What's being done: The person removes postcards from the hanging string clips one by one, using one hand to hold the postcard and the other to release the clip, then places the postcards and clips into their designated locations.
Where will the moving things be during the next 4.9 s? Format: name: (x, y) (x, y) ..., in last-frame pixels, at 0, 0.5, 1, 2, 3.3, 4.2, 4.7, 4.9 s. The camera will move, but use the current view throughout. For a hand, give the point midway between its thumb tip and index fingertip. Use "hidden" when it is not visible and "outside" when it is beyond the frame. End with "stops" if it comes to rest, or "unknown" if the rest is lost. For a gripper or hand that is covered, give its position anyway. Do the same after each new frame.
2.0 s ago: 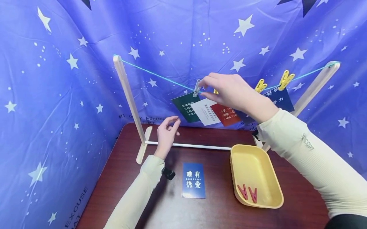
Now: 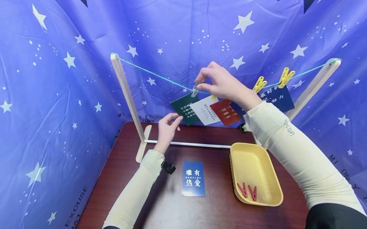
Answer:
green postcard: (186, 109) (185, 108) (183, 109) (179, 111) (177, 118) (184, 125) (186, 131) (187, 133)
grey clothespin: (196, 90) (196, 87) (199, 84) (202, 82) (211, 88) (223, 101) (225, 110) (226, 113)
left hand: (186, 117) (185, 117) (183, 118) (177, 121) (174, 128) (181, 135) (183, 140) (183, 141)
right hand: (202, 86) (204, 83) (208, 79) (212, 77) (222, 84) (233, 99) (236, 109) (236, 111)

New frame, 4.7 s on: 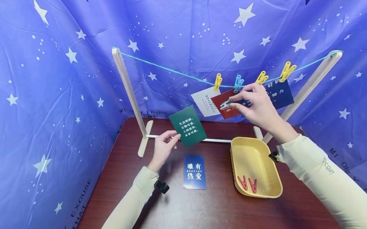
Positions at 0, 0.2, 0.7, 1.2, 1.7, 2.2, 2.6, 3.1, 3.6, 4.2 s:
green postcard: (188, 126) (188, 128) (192, 133) (194, 136) (195, 139) (196, 142) (197, 145) (197, 149) (199, 155) (197, 158)
grey clothespin: (226, 104) (226, 108) (231, 114) (233, 123) (234, 130) (236, 136) (240, 141) (244, 148) (247, 158) (251, 164)
left hand: (184, 135) (185, 136) (186, 139) (188, 141) (189, 144) (190, 147) (191, 149) (191, 153) (192, 158) (192, 161)
right hand: (236, 103) (236, 105) (239, 111) (240, 120) (240, 127) (242, 132) (244, 137) (248, 145) (252, 154) (255, 159)

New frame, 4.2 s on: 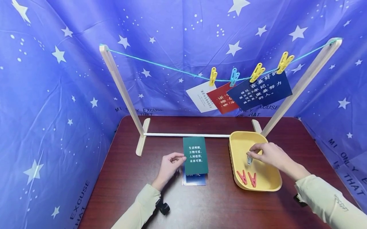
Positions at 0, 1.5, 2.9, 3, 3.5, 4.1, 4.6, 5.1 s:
green postcard: (196, 155) (194, 166) stops
grey clothespin: (249, 159) (259, 171) hidden hidden hidden (262, 179) stops
left hand: (190, 159) (189, 167) (186, 169) (186, 169) (186, 169) (186, 168) (188, 167) (190, 157)
right hand: (253, 154) (263, 167) unknown

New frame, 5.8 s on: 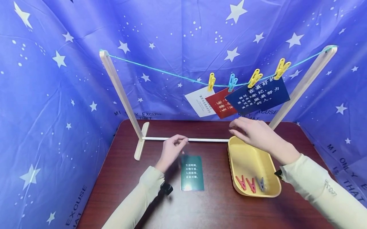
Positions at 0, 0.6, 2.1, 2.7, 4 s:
left hand: (193, 139) (195, 122) (201, 112) (201, 113) (198, 113)
right hand: (235, 131) (225, 105) (216, 79) (218, 77) (222, 71)

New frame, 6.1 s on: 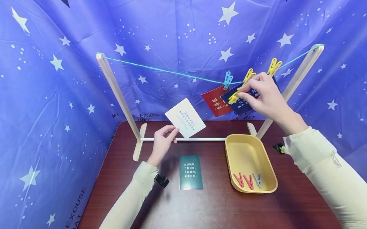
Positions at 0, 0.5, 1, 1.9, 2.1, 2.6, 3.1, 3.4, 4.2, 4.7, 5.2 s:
white postcard: (185, 118) (185, 125) (189, 132) (191, 150) (192, 152) (190, 157) (191, 163) (190, 166) (190, 169) stops
yellow clothespin: (234, 97) (240, 111) (240, 124) (241, 138) (240, 142) (239, 150) (238, 155) (237, 156) (236, 162) (235, 165) (234, 166)
left hand: (183, 129) (183, 135) (185, 141) (186, 154) (186, 156) (184, 160) (184, 163) (184, 165) (184, 169) stops
right hand: (244, 94) (249, 109) (250, 122) (247, 135) (246, 138) (244, 145) (242, 150) (241, 152) (240, 157) (239, 160) (238, 162)

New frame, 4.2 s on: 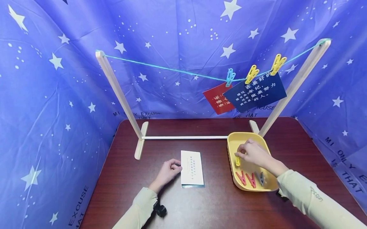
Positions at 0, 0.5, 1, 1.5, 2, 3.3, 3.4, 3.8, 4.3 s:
left hand: (186, 167) (186, 168) (185, 168) (186, 168) (186, 168) (189, 161) (190, 159) (194, 150) (196, 137)
right hand: (242, 155) (241, 158) (241, 160) (240, 158) (240, 159) (241, 151) (241, 151) (240, 142) (242, 120)

